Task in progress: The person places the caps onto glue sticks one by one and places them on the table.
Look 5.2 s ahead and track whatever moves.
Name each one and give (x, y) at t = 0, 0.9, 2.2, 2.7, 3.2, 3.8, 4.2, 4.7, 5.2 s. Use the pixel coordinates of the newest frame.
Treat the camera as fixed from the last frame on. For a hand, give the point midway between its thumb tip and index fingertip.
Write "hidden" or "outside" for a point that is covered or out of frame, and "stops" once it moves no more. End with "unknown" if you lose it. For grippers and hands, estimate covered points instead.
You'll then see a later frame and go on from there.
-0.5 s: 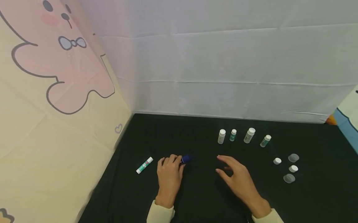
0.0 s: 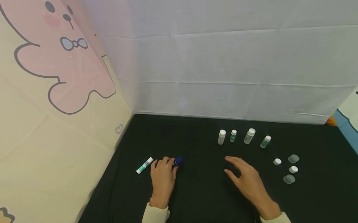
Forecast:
dark blue glue stick: (173, 163) (164, 167) (153, 172) (154, 172) (155, 172) (152, 176) stops
left hand: (175, 163) (165, 167) (155, 172) (155, 172) (157, 168) (168, 157) (179, 153) (193, 150) (196, 151)
right hand: (225, 165) (246, 165) (289, 168) (295, 171) (289, 173) (286, 177) (286, 179) stops

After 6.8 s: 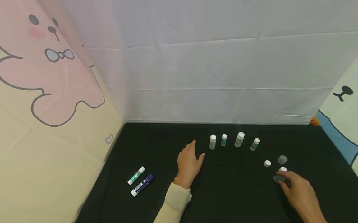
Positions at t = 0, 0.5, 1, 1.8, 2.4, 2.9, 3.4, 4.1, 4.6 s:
large white glue stick: (213, 142) (213, 142) (213, 142) (213, 142) (213, 141) (212, 142) (212, 146) (205, 153) (202, 157)
clear plastic cap: (279, 179) (274, 174) (268, 171) (265, 171) (264, 171) (265, 173) (260, 172) (254, 172) (246, 172)
left hand: (198, 147) (203, 145) (207, 144) (211, 142) (212, 142) (213, 142) (213, 144) (206, 151) (203, 155)
right hand: (278, 178) (273, 173) (267, 170) (263, 170) (263, 171) (264, 172) (259, 172) (253, 172) (245, 171)

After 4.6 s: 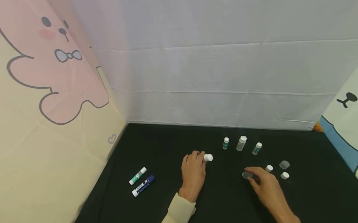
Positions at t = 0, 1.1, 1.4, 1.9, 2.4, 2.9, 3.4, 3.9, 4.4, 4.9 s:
large white glue stick: (203, 159) (197, 167) (196, 168) (195, 169) (195, 170) (195, 171) stops
clear plastic cap: (247, 175) (225, 172) (220, 172) (214, 170) (210, 171) stops
left hand: (205, 157) (198, 166) (196, 167) (196, 169) (197, 170) (197, 171) (197, 172) (199, 173) (200, 170) (201, 170)
right hand: (247, 175) (223, 171) (219, 171) (213, 170) (209, 171) (208, 173) stops

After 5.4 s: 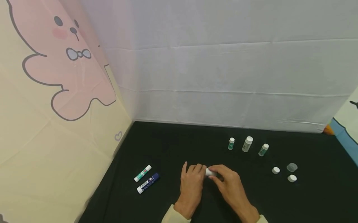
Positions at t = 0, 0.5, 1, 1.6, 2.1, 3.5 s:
large white glue stick: (206, 172) (206, 172) (202, 173) (184, 178) (173, 183) (160, 188)
clear plastic cap: (212, 172) (211, 172) (209, 174) (190, 176) (179, 181) (166, 185)
left hand: (203, 171) (204, 172) (202, 173) (185, 178) (173, 184) (161, 190)
right hand: (209, 174) (208, 174) (208, 175) (207, 181) (207, 180) (245, 175)

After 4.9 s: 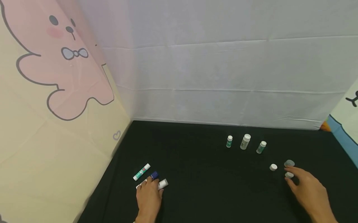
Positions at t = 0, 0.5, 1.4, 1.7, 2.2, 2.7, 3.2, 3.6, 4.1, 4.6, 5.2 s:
small white cap: (289, 175) (289, 175) (290, 176) (289, 175) (289, 173) (286, 169) (280, 166) (265, 163) (252, 164) (249, 166) (250, 167)
left hand: (160, 186) (170, 175) (193, 166) (199, 162) (204, 153) (210, 149) (216, 147) (221, 145) (224, 145) (227, 142) (229, 141)
right hand: (286, 174) (286, 177) (288, 175) (287, 174) (288, 172) (285, 169) (277, 166) (262, 163) (249, 164) (246, 165) (248, 167)

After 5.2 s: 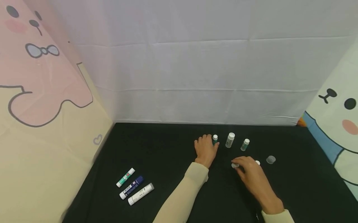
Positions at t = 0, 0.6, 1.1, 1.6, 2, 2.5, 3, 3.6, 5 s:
small white cap: (235, 165) (236, 166) (234, 167) (232, 167) (230, 167) (228, 166) (222, 166) (214, 166) (202, 170)
small green glue stick: (215, 140) (214, 139) (212, 140) (207, 143) (203, 146) (201, 151) (199, 159) (198, 166) (193, 171)
left hand: (214, 140) (215, 140) (211, 139) (206, 142) (204, 146) (202, 150) (199, 157) (197, 165) (193, 171)
right hand: (233, 165) (234, 166) (232, 166) (230, 166) (228, 166) (225, 166) (220, 165) (212, 166) (200, 171)

